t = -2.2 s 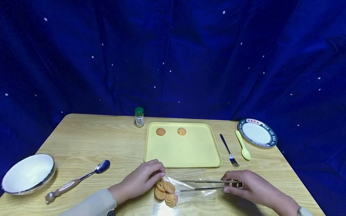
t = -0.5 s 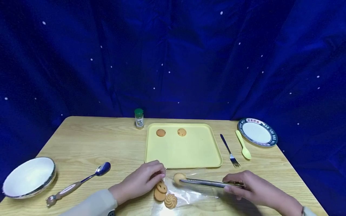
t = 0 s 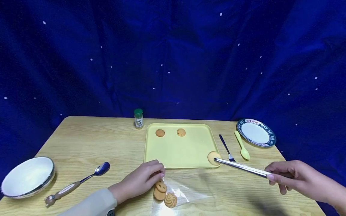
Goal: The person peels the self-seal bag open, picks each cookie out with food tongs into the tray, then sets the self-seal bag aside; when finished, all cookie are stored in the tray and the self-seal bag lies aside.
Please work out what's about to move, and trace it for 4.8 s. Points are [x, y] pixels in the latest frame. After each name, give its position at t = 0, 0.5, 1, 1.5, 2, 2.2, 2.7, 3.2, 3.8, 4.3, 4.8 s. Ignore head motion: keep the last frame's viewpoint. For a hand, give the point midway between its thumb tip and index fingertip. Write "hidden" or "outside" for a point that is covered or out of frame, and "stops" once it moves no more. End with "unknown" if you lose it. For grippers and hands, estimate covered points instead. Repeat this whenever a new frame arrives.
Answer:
metal food tongs: [247, 169] [217, 143] [214, 139] [215, 138] [221, 136] [226, 137] [251, 166] [235, 185] [210, 192] [201, 192] [206, 191]
pale round cookie: [214, 158] [198, 134] stops
swirl cookie: [170, 200] [170, 200] [170, 200] [170, 200] [170, 200] [170, 200] [170, 200] [170, 200] [170, 200] [171, 198] [177, 195]
right hand: [264, 173] [228, 149] [223, 145] [223, 144] [227, 142] [232, 143] [264, 172] [249, 188] [222, 191] [211, 189] [217, 189]

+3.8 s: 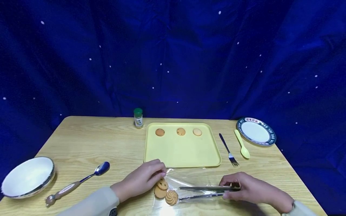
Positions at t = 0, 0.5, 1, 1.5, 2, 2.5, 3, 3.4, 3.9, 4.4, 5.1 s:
metal food tongs: [210, 191] [201, 192] [206, 191] [236, 189] [253, 166] [204, 148] [185, 151] [184, 151] [189, 146] [237, 160] [245, 182]
swirl cookie: [171, 197] [171, 197] [177, 194] [201, 187] [217, 158] [181, 143] [161, 149] stops
right hand: [222, 191] [211, 188] [217, 188] [246, 190] [260, 169] [214, 151] [192, 153] [191, 155] [197, 150] [247, 163] [256, 183]

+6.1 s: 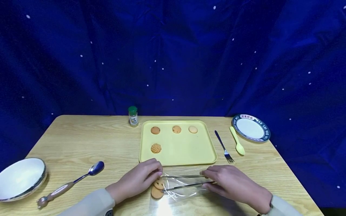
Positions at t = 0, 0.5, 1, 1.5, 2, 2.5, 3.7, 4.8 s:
metal food tongs: [187, 181] [186, 180] [186, 178] [205, 180] [248, 160] [207, 150] [207, 148] [226, 179]
pretzel-shaped cookie: [159, 184] [160, 181] [161, 178] [172, 178] [214, 148] [183, 145] [178, 147] [178, 147]
right hand: [202, 178] [204, 180] [205, 179] [219, 182] [265, 168] [220, 155] [214, 153] [237, 181]

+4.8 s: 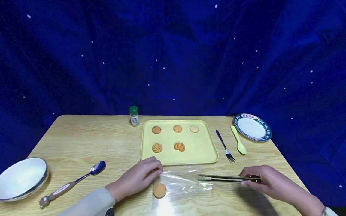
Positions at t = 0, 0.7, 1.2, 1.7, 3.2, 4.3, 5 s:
metal food tongs: [228, 178] [195, 184] [185, 186] [184, 179] [225, 156] [223, 153] [278, 169]
golden round cookie: [159, 190] [159, 190] [159, 190] [160, 181] [201, 146] [195, 146] [195, 146]
right hand: [239, 180] [205, 180] [201, 180] [203, 178] [237, 165] [233, 161] [282, 176]

